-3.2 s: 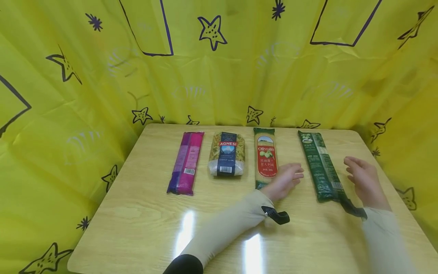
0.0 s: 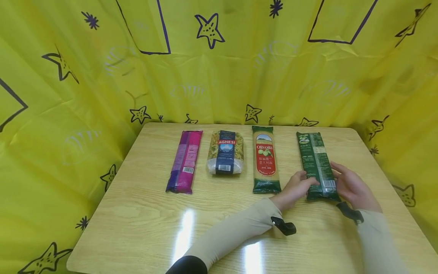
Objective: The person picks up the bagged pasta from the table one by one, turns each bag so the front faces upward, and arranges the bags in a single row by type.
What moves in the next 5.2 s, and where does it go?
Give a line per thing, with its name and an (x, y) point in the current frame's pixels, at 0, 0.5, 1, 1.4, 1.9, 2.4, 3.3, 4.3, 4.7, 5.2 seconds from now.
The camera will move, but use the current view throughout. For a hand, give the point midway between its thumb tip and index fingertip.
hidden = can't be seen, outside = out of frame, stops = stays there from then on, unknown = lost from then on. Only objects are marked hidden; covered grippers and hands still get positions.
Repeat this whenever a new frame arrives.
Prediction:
green Olivoilà spaghetti bag: (316, 165) (319, 164) (317, 164) (316, 163) (314, 162) (312, 162) (308, 162) (297, 161) stops
left hand: (317, 177) (318, 178) (318, 178) (317, 178) (316, 177) (314, 178) (309, 177) stops
right hand: (328, 162) (330, 160) (323, 157) (327, 158) (325, 157) (320, 156) (315, 157) (302, 160) (303, 160) (309, 160)

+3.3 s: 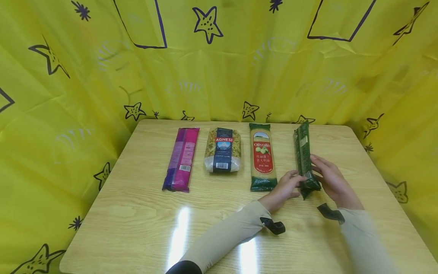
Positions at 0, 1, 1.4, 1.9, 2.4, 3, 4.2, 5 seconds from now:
green Olivoilà spaghetti bag: (305, 160) (295, 159) (293, 159) (292, 160) (294, 161) (294, 161) (298, 159) (298, 158)
right hand: (313, 156) (300, 158) (301, 159) (307, 158) (313, 160) (308, 164) (315, 160) (314, 158)

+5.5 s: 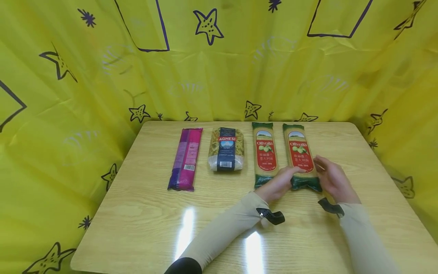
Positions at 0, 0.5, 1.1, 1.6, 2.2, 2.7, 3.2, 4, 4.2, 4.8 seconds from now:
left hand: (309, 170) (288, 160) (239, 135) (199, 125) (178, 129) (179, 137) (178, 146) (180, 150) (181, 150) (182, 154)
right hand: (318, 155) (320, 140) (292, 124) (257, 119) (223, 130) (202, 149) (195, 157) stops

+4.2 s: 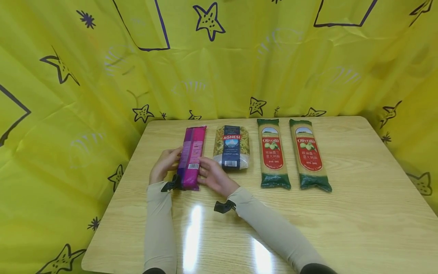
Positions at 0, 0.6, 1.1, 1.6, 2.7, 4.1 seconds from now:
left hand: (185, 150) (186, 154) (191, 152) (194, 150) (198, 155) (186, 158)
right hand: (200, 158) (199, 159) (197, 158) (195, 156) (189, 159) (196, 164)

